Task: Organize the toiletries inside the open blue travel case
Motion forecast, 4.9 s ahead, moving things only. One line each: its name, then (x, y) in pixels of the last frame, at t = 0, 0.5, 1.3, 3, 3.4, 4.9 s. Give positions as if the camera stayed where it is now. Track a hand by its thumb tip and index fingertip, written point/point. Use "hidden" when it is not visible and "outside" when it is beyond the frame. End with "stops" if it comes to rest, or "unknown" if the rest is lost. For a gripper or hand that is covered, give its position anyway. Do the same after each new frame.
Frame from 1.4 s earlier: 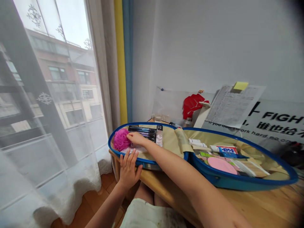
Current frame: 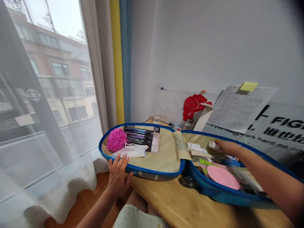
white toothpaste tube with red and blue label: (215, 146) (155, 128) (126, 147) (136, 149) stops
right hand: (212, 137)/(213, 138) (157, 132)/(154, 124) (128, 148)/(128, 143) (249, 142)/(228, 147) (219, 159)/(218, 157) (210, 155)/(210, 153)

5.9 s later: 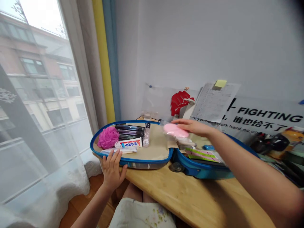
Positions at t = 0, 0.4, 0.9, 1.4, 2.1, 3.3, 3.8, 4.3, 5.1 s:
round pink sponge in clear wrapper: (176, 130) (149, 150) stops
slim pink and green packet: (199, 153) (199, 153) (199, 153) (199, 153) (195, 153) hidden (148, 131) (144, 136) (144, 135)
right hand: (177, 125)/(172, 124) (146, 149)/(144, 148) (146, 151)/(141, 147) (196, 150)/(194, 147) (202, 160)/(200, 158) unknown

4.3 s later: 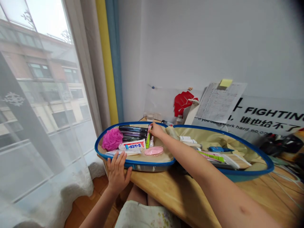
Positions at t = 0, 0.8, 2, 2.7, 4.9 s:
slim pink and green packet: (212, 157) (212, 157) (170, 125) (151, 135) (151, 137)
right hand: (147, 128)/(149, 126) (192, 137)/(189, 136) (171, 120)/(173, 123) (152, 131)/(154, 131) (211, 155)/(209, 154)

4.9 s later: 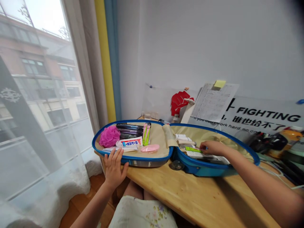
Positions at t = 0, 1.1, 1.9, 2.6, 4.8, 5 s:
slim pink and green packet: (196, 149) (150, 132) (149, 134) (152, 133) stops
right hand: (204, 152)/(202, 151) (151, 124)/(151, 125) (150, 128)/(151, 127) (181, 118)/(179, 118) (194, 143)/(195, 144) (194, 143)/(196, 145)

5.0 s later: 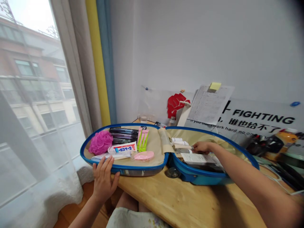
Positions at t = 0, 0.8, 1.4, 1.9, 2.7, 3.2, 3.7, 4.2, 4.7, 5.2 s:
small clear vial: hidden (160, 134) (140, 149) (142, 148) (141, 148) (140, 149) hidden hidden hidden hidden
long off-white wrapped roll: (183, 147) (183, 147) (183, 147) (183, 147) (183, 147) (183, 147) (181, 146) (181, 144) (150, 133) (117, 149)
right hand: (190, 147)/(192, 149) (160, 141)/(158, 138) (142, 149)/(141, 148) (149, 142)/(141, 136) (145, 147)/(140, 148) (169, 125)/(166, 124) (188, 150)/(185, 146) (190, 148)/(187, 146) (159, 136)/(157, 132) (124, 151)/(125, 147)

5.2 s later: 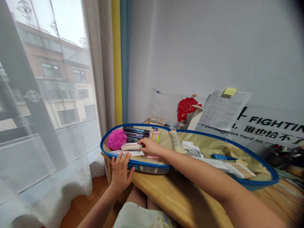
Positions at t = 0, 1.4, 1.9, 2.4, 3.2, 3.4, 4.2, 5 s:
small white tube: hidden (190, 147) (149, 133) (133, 141) stops
small white tube: (188, 143) (188, 143) (188, 143) (188, 143) (188, 143) (188, 143) (188, 143) (135, 132)
right hand: (137, 149)/(138, 145) (192, 146)/(194, 145) (154, 136)/(154, 132) (137, 141)/(138, 138) (188, 147)/(190, 146) unknown

